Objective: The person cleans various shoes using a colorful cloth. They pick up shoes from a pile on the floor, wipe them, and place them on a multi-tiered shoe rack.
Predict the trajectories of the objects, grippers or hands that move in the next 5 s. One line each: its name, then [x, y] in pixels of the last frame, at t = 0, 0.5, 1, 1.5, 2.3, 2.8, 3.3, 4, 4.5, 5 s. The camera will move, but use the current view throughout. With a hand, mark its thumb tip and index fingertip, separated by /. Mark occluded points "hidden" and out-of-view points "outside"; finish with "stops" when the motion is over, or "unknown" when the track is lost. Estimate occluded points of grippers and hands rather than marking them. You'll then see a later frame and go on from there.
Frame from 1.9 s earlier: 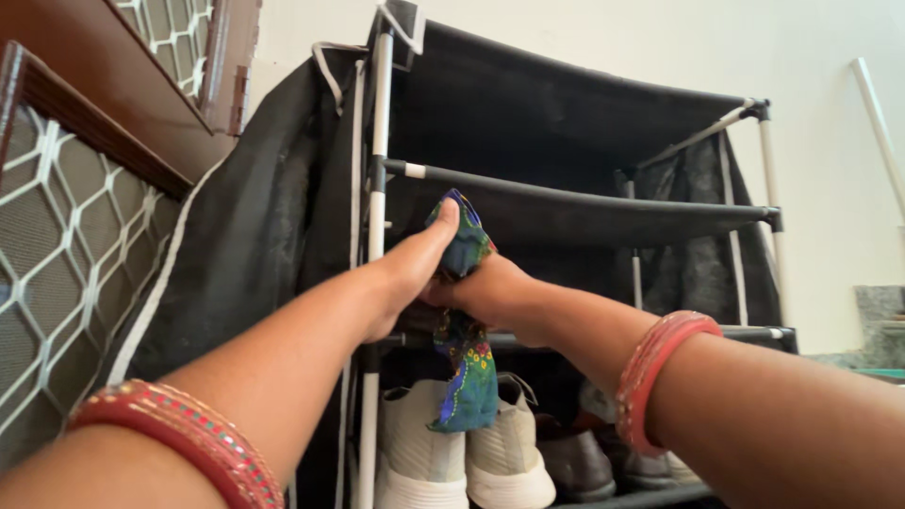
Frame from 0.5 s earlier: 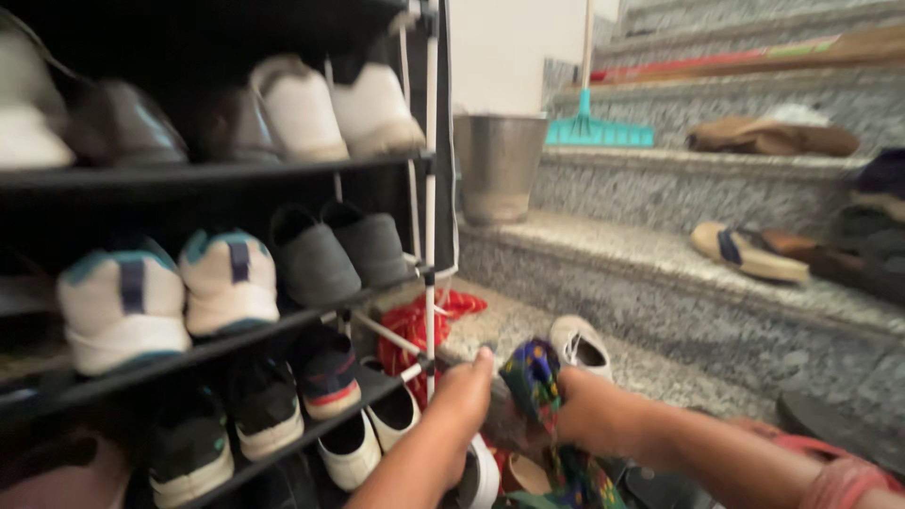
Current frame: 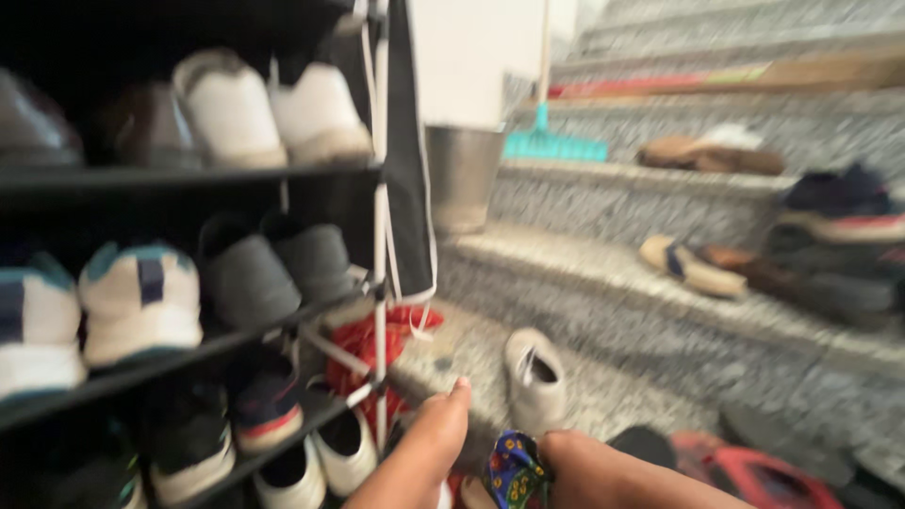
colorful patterned cloth: [515, 471] [725, 359] [707, 300] [727, 283] [769, 316] [616, 293] [515, 265] [378, 320] [366, 283] [402, 442]
brown leather shoe: [764, 276] [764, 276] [764, 276] [695, 262] [661, 261] [537, 175] [403, 402] [366, 482] [343, 506] [291, 460]
left hand: [461, 381]/[471, 416] [590, 226]/[567, 261] [604, 233]/[581, 256] [582, 260]/[572, 277] [599, 201]/[574, 223] [619, 204]/[483, 207] [366, 332]/[402, 355] [303, 399]/[374, 410] [282, 395]/[379, 389] [221, 414]/[324, 398]
right hand: [550, 499]/[535, 483] [746, 399]/[744, 378] [749, 301]/[741, 289] [747, 293]/[762, 288] [746, 266]/[778, 269] [606, 237]/[611, 255] [467, 285]/[465, 275] [342, 379]/[332, 383] [382, 296]/[385, 276] [347, 468]/[336, 471]

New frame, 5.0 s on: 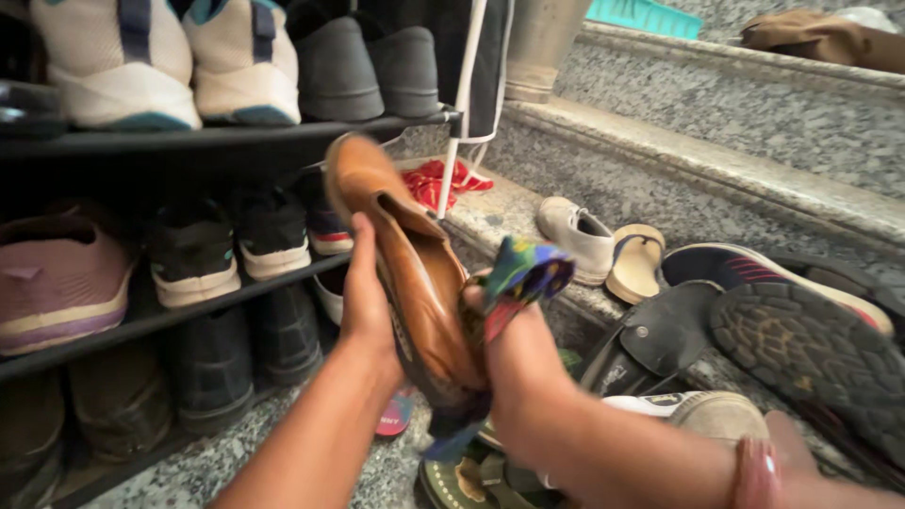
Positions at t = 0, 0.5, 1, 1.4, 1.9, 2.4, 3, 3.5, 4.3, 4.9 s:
colorful patterned cloth: [520, 280] [358, 235] [488, 256] [482, 230] [363, 287] [483, 204] [554, 106] hidden hidden outside
brown leather shoe: [410, 276] [447, 323] [387, 270] [453, 302] [451, 361] [448, 290] [450, 171] hidden hidden outside
left hand: [352, 218]/[434, 234] [374, 258]/[427, 254] [355, 264]/[427, 246] [406, 225]/[472, 230] [423, 238]/[468, 237] [401, 216]/[462, 235] [367, 165]/[444, 164] outside unknown
right hand: [466, 291]/[450, 295] [433, 246]/[414, 194] [500, 248]/[496, 209] [508, 214]/[508, 176] [412, 273]/[370, 231] [487, 229]/[517, 206] [525, 158]/[528, 155] unknown

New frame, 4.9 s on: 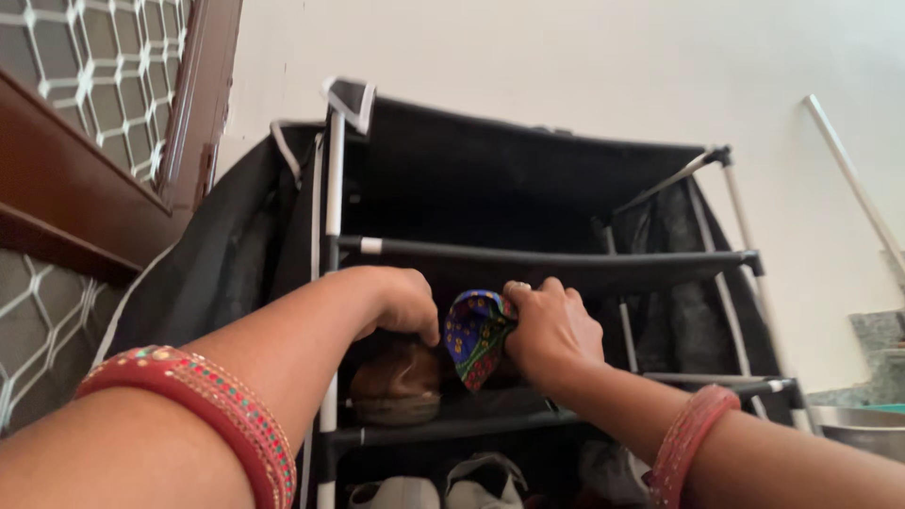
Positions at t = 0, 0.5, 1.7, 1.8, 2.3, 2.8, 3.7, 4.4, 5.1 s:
colorful patterned cloth: [478, 334] [466, 334] [460, 367] [469, 361] [792, 468] outside outside outside outside
brown leather shoe: [563, 351] [501, 377] hidden hidden [462, 380] [462, 380] [462, 380] [462, 380] hidden
brown leather shoe: [396, 382] [391, 383] [383, 391] [388, 394] [380, 369] [380, 369] [380, 369] [380, 369] hidden
left hand: [439, 340]/[425, 320] [424, 402]/[417, 341] [429, 404]/[434, 356] [435, 399]/[439, 343] outside/[714, 458] outside outside outside outside
right hand: [521, 331]/[505, 293] [493, 334]/[481, 305] [477, 413]/[481, 349] [489, 401]/[492, 338] outside/[795, 487] outside unknown

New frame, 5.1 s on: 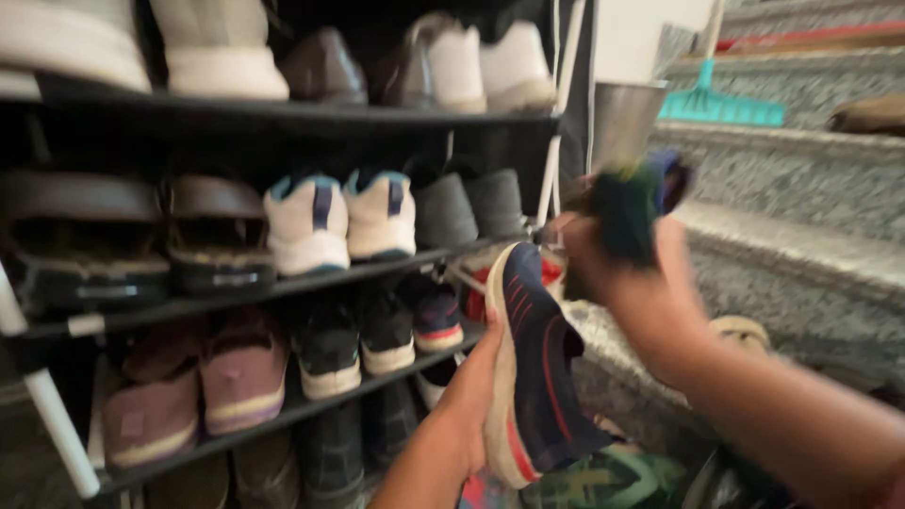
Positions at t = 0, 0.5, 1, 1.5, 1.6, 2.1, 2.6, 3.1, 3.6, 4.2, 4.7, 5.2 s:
colorful patterned cloth: [631, 209] [492, 304] [477, 332] [545, 342] [559, 306] [538, 322] [548, 341] [502, 285] [579, 268] outside outside outside
navy sneaker with red trim: [540, 368] [535, 437] [531, 452] [501, 390] [487, 372] [502, 381] [515, 387] [539, 424] [560, 331] outside outside outside
left hand: [495, 318]/[550, 335] [489, 355]/[532, 369] [485, 357]/[534, 362] [456, 339]/[517, 348] [444, 338]/[503, 341] [469, 339]/[522, 337] [479, 334]/[538, 349] [519, 333]/[575, 356] [503, 276]/[566, 279] outside outside outside
right hand: [571, 254]/[581, 221] [511, 321]/[510, 267] [509, 347]/[500, 289] [556, 380]/[552, 347] [596, 338]/[587, 298] [563, 349]/[566, 313] [541, 364]/[545, 349] [535, 305]/[528, 251] [597, 286]/[591, 279] outside outside outside

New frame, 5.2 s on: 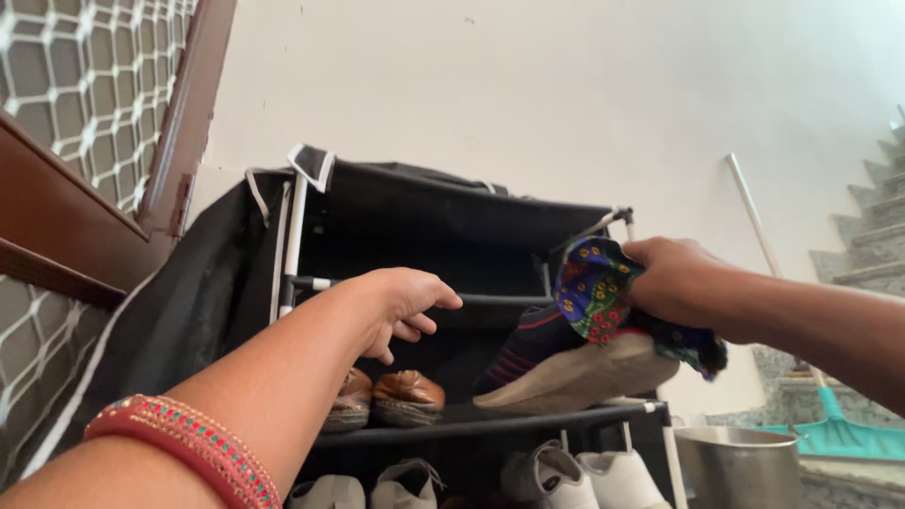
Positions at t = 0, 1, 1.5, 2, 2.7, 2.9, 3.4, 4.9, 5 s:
colorful patterned cloth: [597, 291] outside outside outside outside outside outside outside outside
navy sneaker with red trim: [573, 365] outside outside outside outside outside hidden outside outside
left hand: [456, 305]/[438, 305] outside outside outside outside outside outside outside outside
right hand: [629, 300]/[617, 269] outside outside outside outside outside outside outside outside

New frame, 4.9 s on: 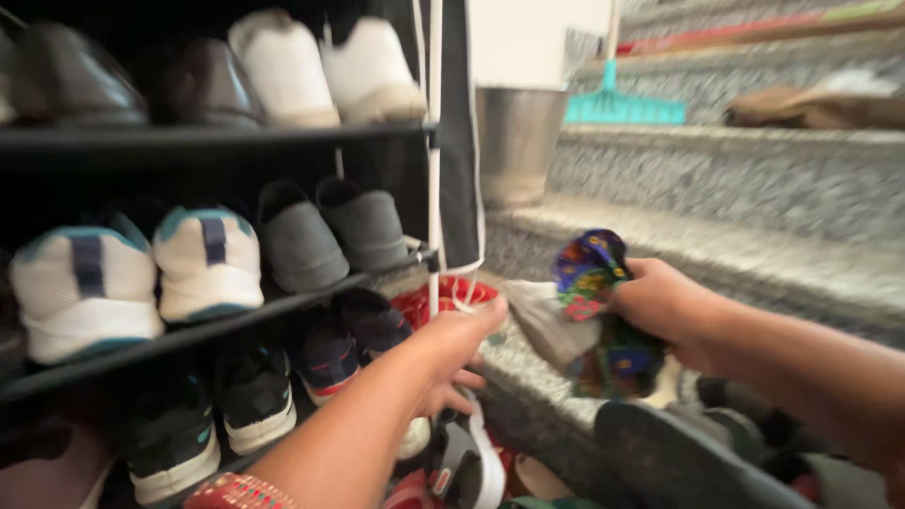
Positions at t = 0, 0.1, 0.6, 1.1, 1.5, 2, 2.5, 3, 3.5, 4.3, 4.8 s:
colorful patterned cloth: [594, 283] [595, 272] outside outside outside outside outside outside outside hidden outside
off-white lace-up shoe: [552, 322] [529, 307] [613, 212] [613, 199] [561, 96] [501, 55] [437, 39] outside outside outside outside
left hand: [500, 306]/[484, 325] [512, 247]/[537, 295] [570, 77]/[637, 103] outside/[684, 6] outside outside outside/[422, 84] outside unknown
right hand: [591, 306]/[576, 297] [585, 295]/[568, 285] [677, 47]/[709, 44] outside outside outside outside outside outside unknown

